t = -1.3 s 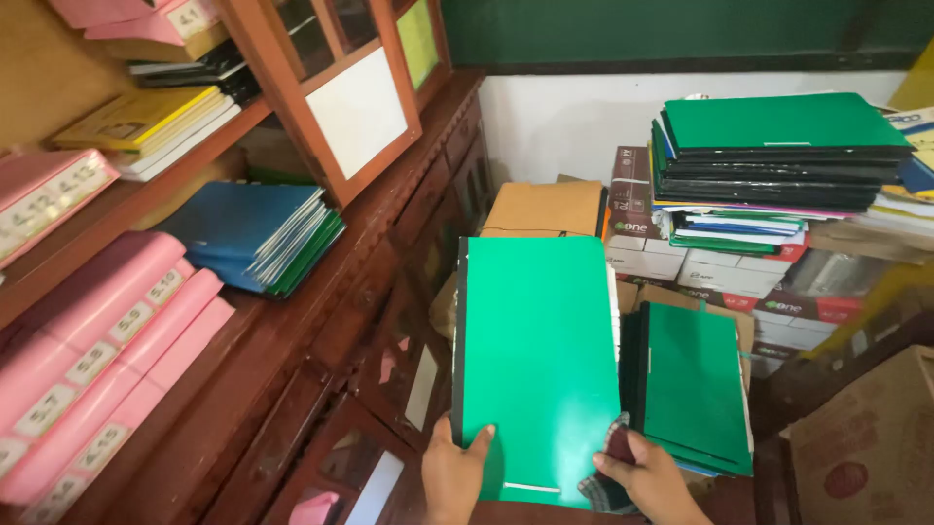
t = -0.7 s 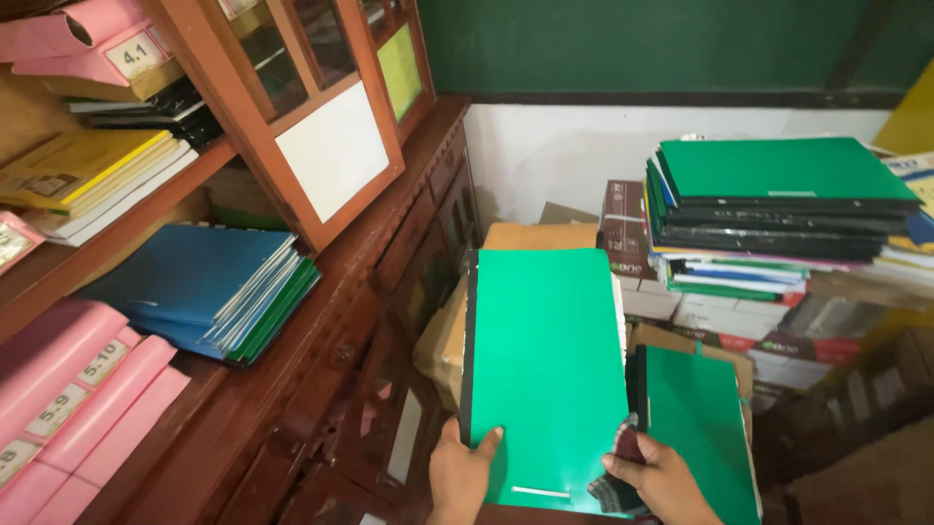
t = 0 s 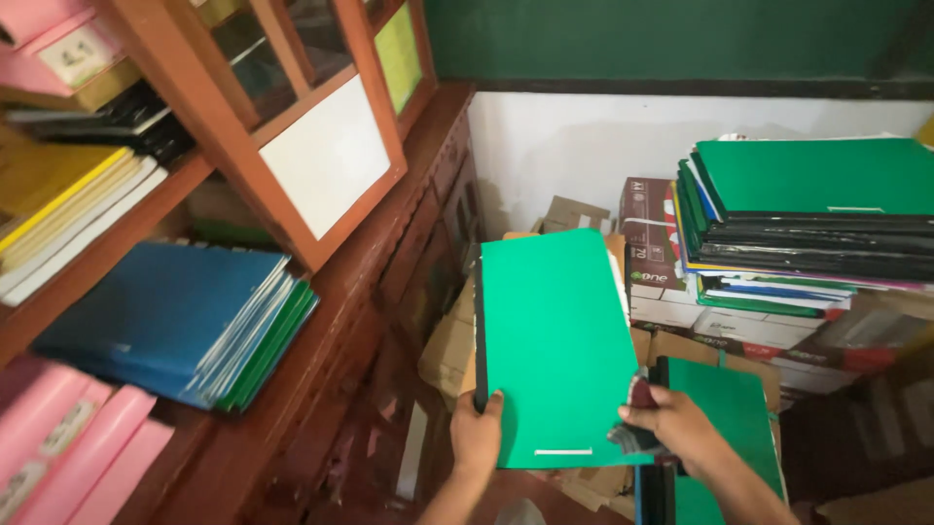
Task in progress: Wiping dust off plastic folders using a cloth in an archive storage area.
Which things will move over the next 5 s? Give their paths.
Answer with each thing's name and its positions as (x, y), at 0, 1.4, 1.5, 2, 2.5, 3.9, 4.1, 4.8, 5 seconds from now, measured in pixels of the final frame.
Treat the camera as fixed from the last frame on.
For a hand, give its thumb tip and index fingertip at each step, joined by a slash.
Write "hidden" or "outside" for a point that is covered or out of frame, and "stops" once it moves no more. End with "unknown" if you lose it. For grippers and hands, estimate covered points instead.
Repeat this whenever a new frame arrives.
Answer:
thick green folder with black spine: (558, 350) (580, 298) (578, 297) (575, 285) (590, 279) (757, 418) stops
dark red checked cloth: (636, 416) (688, 356) (685, 346) (692, 346) (722, 367) outside outside outside outside
left hand: (495, 398)/(488, 399) (469, 286)/(453, 281) (473, 301)/(462, 296) (474, 302)/(459, 291) (488, 284)/(465, 268) outside outside outside outside/(707, 524)
right hand: (623, 414)/(622, 402) (690, 340)/(691, 327) (689, 334)/(691, 326) (688, 334)/(691, 319) (742, 352)/(749, 328) outside outside outside outside

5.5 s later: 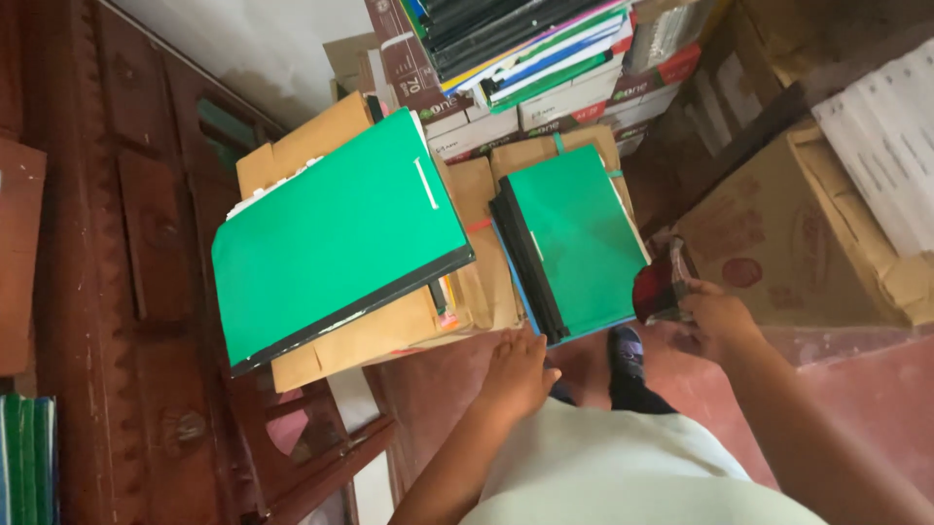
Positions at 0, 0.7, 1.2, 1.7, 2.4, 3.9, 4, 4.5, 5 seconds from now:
dark red checked cloth: (663, 287) (596, 308) (594, 310) (591, 304) (580, 255) (527, 237) (543, 258) (589, 252) (575, 279)
left hand: (559, 374)/(540, 337) (584, 405)/(560, 378) (559, 366)/(538, 338) (559, 331)/(547, 315) (563, 337)/(543, 314) (550, 316)/(540, 305) (552, 313)/(538, 301) (546, 312)/(539, 306) (562, 320)/(538, 310)
right hand: (675, 339)/(683, 320) (625, 360)/(615, 342) (613, 347)/(601, 325) (584, 336)/(581, 308) (572, 280)/(569, 256) (522, 264)/(512, 246) (538, 285)/(527, 268) (572, 277)/(577, 250) (568, 318)/(556, 288)

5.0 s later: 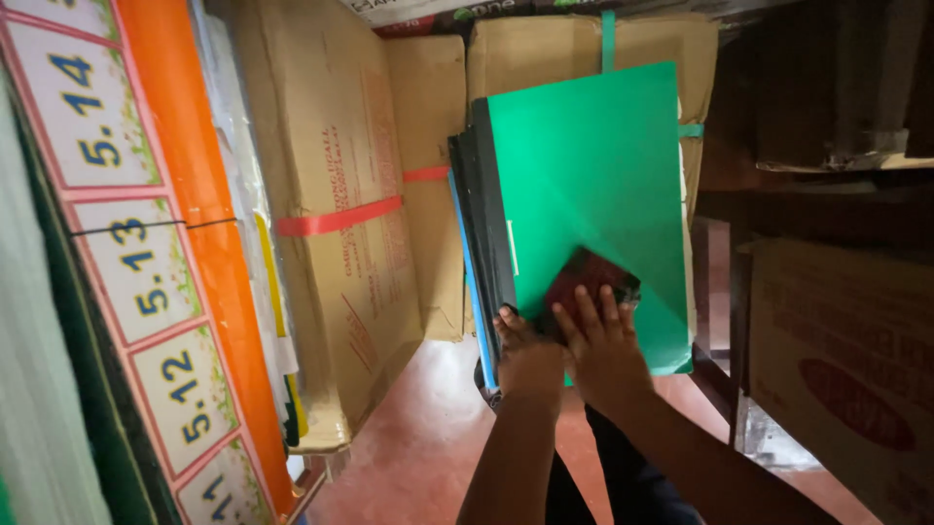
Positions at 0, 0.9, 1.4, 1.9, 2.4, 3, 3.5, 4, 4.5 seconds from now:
dark red checked cloth: (590, 289) (544, 254) (626, 278) (494, 228) (574, 292) (661, 289) (673, 323) (690, 363) (717, 449)
green folder with black spine: (584, 222) (584, 222) (584, 222) (584, 222) (584, 222) (584, 222) (578, 246) (584, 293) (582, 370)
left hand: (551, 338)/(515, 319) (534, 337)/(516, 316) (528, 336)/(515, 320) (525, 340)/(516, 320) (528, 343)/(518, 324) (527, 348)/(521, 327) (563, 358)/(491, 332) (573, 401)/(531, 392) (531, 483)/(506, 448)
right hand: (562, 349)/(552, 303) (517, 305)/(508, 269) (583, 324)/(593, 281) (485, 291)/(467, 260) (550, 350)/(537, 316) (637, 315)/(660, 274) (656, 349)/(677, 306) (676, 387)/(688, 345) (688, 450)/(703, 404)

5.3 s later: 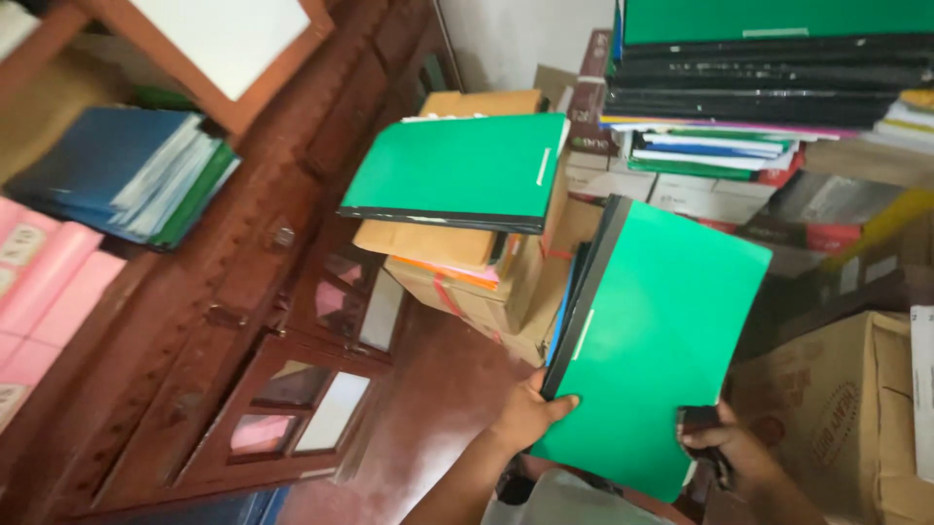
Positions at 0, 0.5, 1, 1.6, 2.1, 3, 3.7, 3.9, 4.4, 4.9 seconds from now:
dark red checked cloth: (703, 437) (720, 289) (577, 116) (481, 119) (501, 133) (506, 126) (528, 151) (537, 149) (553, 130) (489, 120)
green folder with black spine: (652, 347) (587, 209) (463, 93) (446, 74) (433, 107) (422, 116) (455, 136) (466, 138) (467, 118) (471, 133)
left hand: (570, 405)/(569, 384) (498, 282)/(496, 267) (393, 174)/(397, 163) (402, 105)/(403, 122) (417, 131)/(434, 153) (319, 147)/(296, 127) (364, 150)/(337, 153) (375, 152)/(359, 156) (371, 138)/(338, 108) (455, 122)/(451, 107)
right hand: (693, 443)/(687, 399) (703, 276)/(695, 262) (579, 83)/(547, 78) (454, 99)/(470, 90) (463, 112)/(483, 119) (493, 119)/(500, 122) (514, 147)/(526, 128) (504, 147)/(540, 133) (553, 132)/(562, 104) (483, 141)/(491, 109)

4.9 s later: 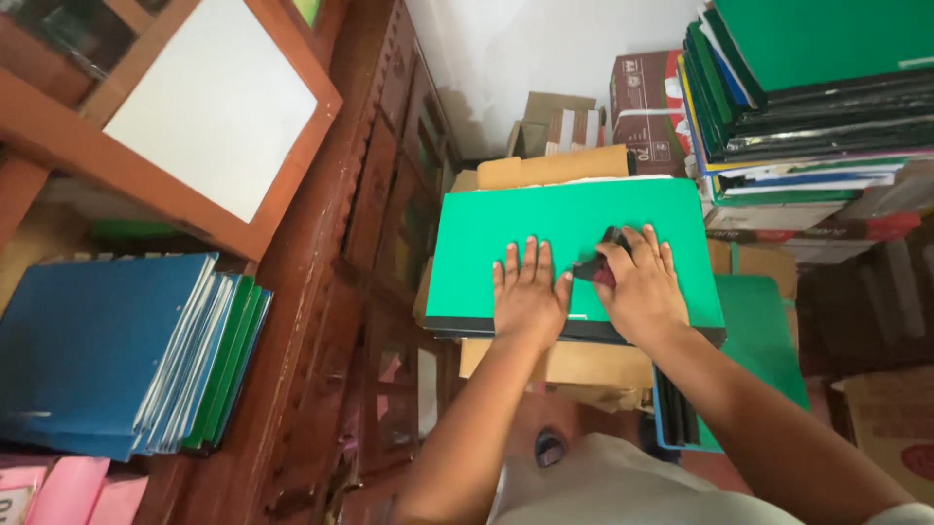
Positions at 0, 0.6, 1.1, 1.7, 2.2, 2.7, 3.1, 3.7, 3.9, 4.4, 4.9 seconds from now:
dark red checked cloth: (603, 260) (652, 284) (846, 384) (799, 450) (797, 398) (712, 408) (764, 351) (759, 305) (713, 285) (695, 316) (709, 396)
left hand: (568, 274)/(544, 246) (568, 269)/(544, 233) (650, 336)/(656, 301) (709, 472)/(709, 472) (666, 471)/(663, 434) (676, 390)/(677, 359) (672, 387)/(667, 362) (669, 392)/(673, 366) (678, 388)/(675, 363) (674, 384)/(674, 360) (674, 393)/(674, 362)
right hand: (600, 285)/(602, 246) (659, 308)/(647, 267) (883, 363)/(850, 341) (802, 494)/(806, 452) (804, 405)/(822, 389) (708, 438)/(702, 410) (743, 371)/(756, 352) (731, 326)/(749, 303) (697, 312)/(702, 286) (690, 342)/(684, 324) (707, 423)/(696, 399)

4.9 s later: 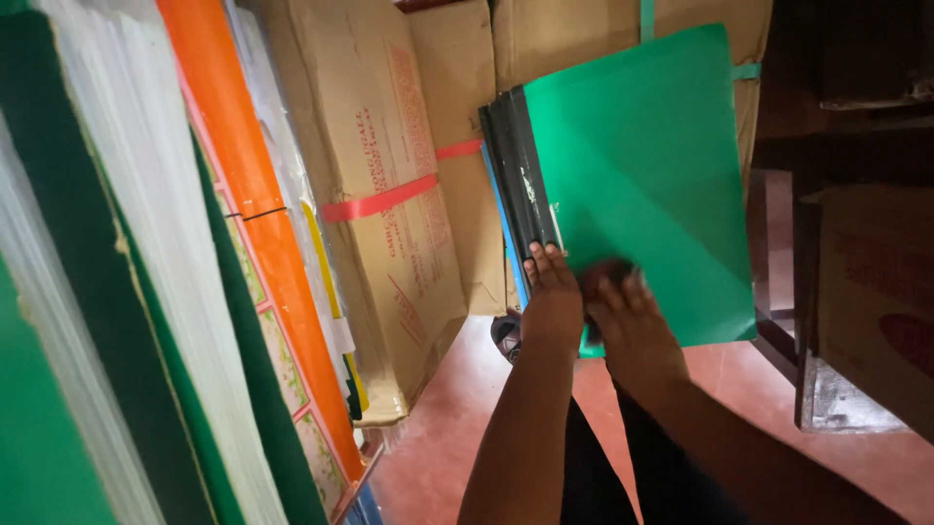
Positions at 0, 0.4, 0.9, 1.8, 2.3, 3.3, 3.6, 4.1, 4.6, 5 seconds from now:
dark red checked cloth: (607, 289) (557, 170) (707, 213) (568, 243) (673, 276) (724, 203) (743, 282) (748, 289) (738, 292) (739, 298)
green folder with scuffed black spine: (635, 193) (635, 193) (635, 193) (635, 193) (635, 193) (635, 193) (635, 193) (632, 219) (633, 220) (634, 229)
left hand: (559, 295)/(549, 250) (565, 289)/(548, 252) (558, 285)/(547, 246) (572, 353)/(554, 325) (592, 335)/(548, 327) (587, 320)/(541, 309) (597, 329)/(550, 322) (594, 341)/(562, 337) (612, 356)/(577, 347) (627, 339)/(577, 337)
right hand: (609, 333)/(588, 301) (552, 215)/(534, 182) (667, 260)/(680, 209) (560, 287)/(551, 245) (640, 312)/(656, 269) (693, 221)/(742, 182) (710, 315)/(745, 272) (719, 317)/(753, 271) (716, 317)/(742, 266) (719, 325)/(749, 275)

